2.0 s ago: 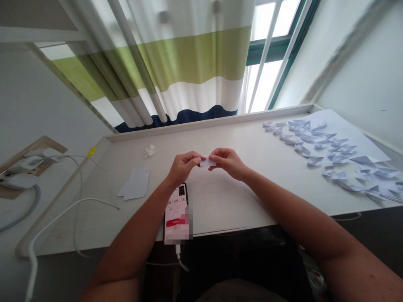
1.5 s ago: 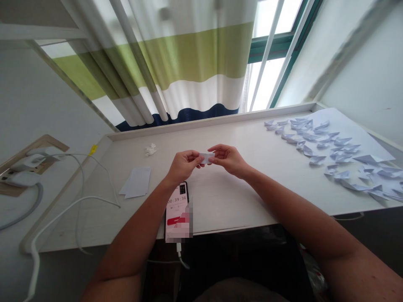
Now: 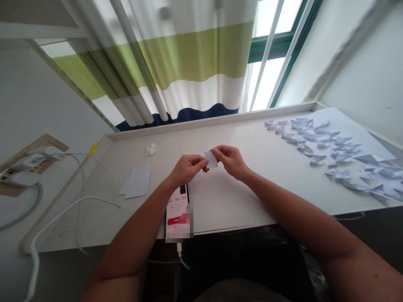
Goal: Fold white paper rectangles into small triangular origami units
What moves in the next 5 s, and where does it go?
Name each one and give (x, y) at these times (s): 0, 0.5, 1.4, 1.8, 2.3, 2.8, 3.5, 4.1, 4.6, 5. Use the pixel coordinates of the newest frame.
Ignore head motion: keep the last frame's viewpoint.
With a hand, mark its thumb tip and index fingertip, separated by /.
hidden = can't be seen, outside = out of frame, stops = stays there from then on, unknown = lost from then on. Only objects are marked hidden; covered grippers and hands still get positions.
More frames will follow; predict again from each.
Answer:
small folded white paper: (211, 159) (206, 156) (205, 153) (203, 157) (205, 157) (208, 159) stops
left hand: (210, 162)/(209, 169) (208, 157)/(208, 160) (208, 157)/(205, 155) (208, 157)/(204, 158) (208, 158)/(201, 156) (212, 163)/(209, 159) (211, 158)/(209, 161) (211, 158)/(213, 164) stops
right hand: (211, 149)/(210, 156) (208, 154)/(212, 164) (203, 164)/(204, 159) (205, 162)/(206, 164) (206, 160)/(205, 152) (207, 160)/(209, 158) (209, 158)/(210, 161) (207, 160)/(212, 162) (210, 156)/(210, 160) (210, 155)/(210, 159)

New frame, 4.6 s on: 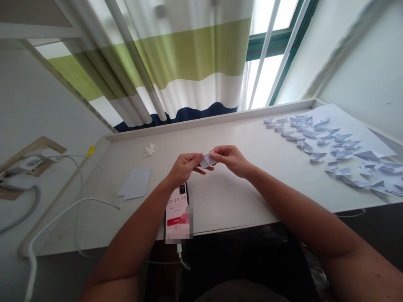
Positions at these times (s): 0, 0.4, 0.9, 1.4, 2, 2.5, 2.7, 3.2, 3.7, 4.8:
left hand: (207, 153)/(212, 161) (208, 154)/(211, 162) (210, 155)/(213, 163) (210, 154)/(208, 159) (210, 158)/(209, 160) (215, 165)/(210, 163) (214, 161)/(208, 161) (209, 155)/(207, 159) (206, 154)/(204, 150) (212, 161)/(205, 155)

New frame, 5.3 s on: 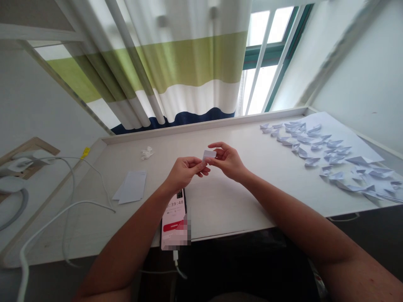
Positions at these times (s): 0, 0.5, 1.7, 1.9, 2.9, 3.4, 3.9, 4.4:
left hand: (211, 162)/(209, 166) (208, 159)/(205, 162) (206, 161)/(199, 147) (206, 160)/(200, 150) (202, 157)/(200, 153) (201, 157)/(197, 156) (204, 160)/(196, 157) (202, 160)/(201, 151)
right hand: (205, 160)/(209, 151) (204, 159)/(209, 164) (207, 156)/(209, 153) (205, 158)/(202, 151) (209, 154)/(211, 154) (209, 153)/(211, 152) (207, 157)/(212, 157) (205, 158)/(203, 154)

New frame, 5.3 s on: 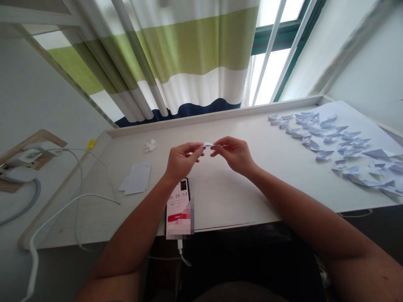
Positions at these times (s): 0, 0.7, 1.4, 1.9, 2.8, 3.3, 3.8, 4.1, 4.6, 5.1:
small folded white paper: (208, 146) (212, 150) (209, 150) (205, 146) (205, 153) (204, 152) (205, 152) (203, 153) (207, 144) (207, 144)
left hand: (205, 149)/(205, 145) (212, 153)/(208, 152) (211, 154)/(207, 154) (210, 149)/(207, 146) (213, 153)/(209, 152) (211, 151)/(205, 151) (210, 151)/(205, 149) (210, 151)/(205, 149) (207, 148)/(199, 146) (205, 146)/(199, 147)
right hand: (211, 147)/(213, 148) (207, 156)/(211, 147) (209, 153)/(209, 146) (211, 148)/(210, 147) (207, 151)/(212, 153) (208, 151)/(211, 147) (212, 147)/(210, 155) (209, 155)/(210, 159) (212, 146)/(215, 150) (211, 147)/(214, 151)

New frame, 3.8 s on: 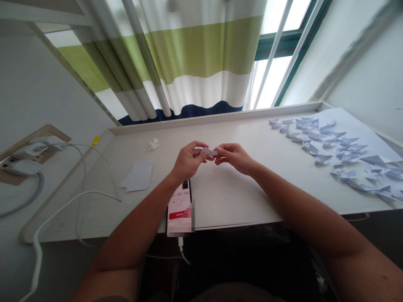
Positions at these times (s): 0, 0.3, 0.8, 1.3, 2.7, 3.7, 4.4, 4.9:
small folded white paper: (208, 152) (206, 152) (210, 144) (210, 144) (212, 144) (211, 143) (211, 142) (212, 146)
left hand: (213, 151)/(208, 149) (213, 151)/(208, 149) (210, 148)/(203, 146) (209, 146)/(203, 147) (208, 147)/(205, 144) (207, 145)/(206, 143) (207, 149)/(205, 145) (214, 155)/(211, 153)
right hand: (215, 147)/(213, 155) (212, 155)/(212, 159) (216, 146)/(218, 151) (214, 147)/(216, 152) (217, 145)/(216, 150) (217, 146)/(217, 151) (218, 144)/(215, 142) (213, 150)/(215, 145)

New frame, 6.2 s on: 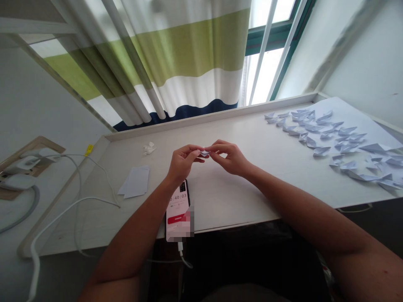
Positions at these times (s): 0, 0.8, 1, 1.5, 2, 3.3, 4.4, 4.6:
small folded white paper: (205, 154) (205, 156) (206, 159) (211, 162) (210, 159) (210, 158) (208, 155) (205, 154)
left hand: (203, 149)/(205, 151) (213, 157)/(208, 157) (214, 160)/(210, 160) (215, 165)/(211, 164) (215, 162)/(213, 161) (212, 156)/(212, 161) (210, 155)/(205, 157) (208, 153)/(205, 156)
right hand: (206, 154)/(203, 156) (204, 157)/(208, 158) (205, 157)/(208, 158) (208, 154)/(214, 161) (207, 152)/(213, 159) (205, 153)/(209, 155) (206, 151)/(206, 150) (204, 153)/(206, 156)

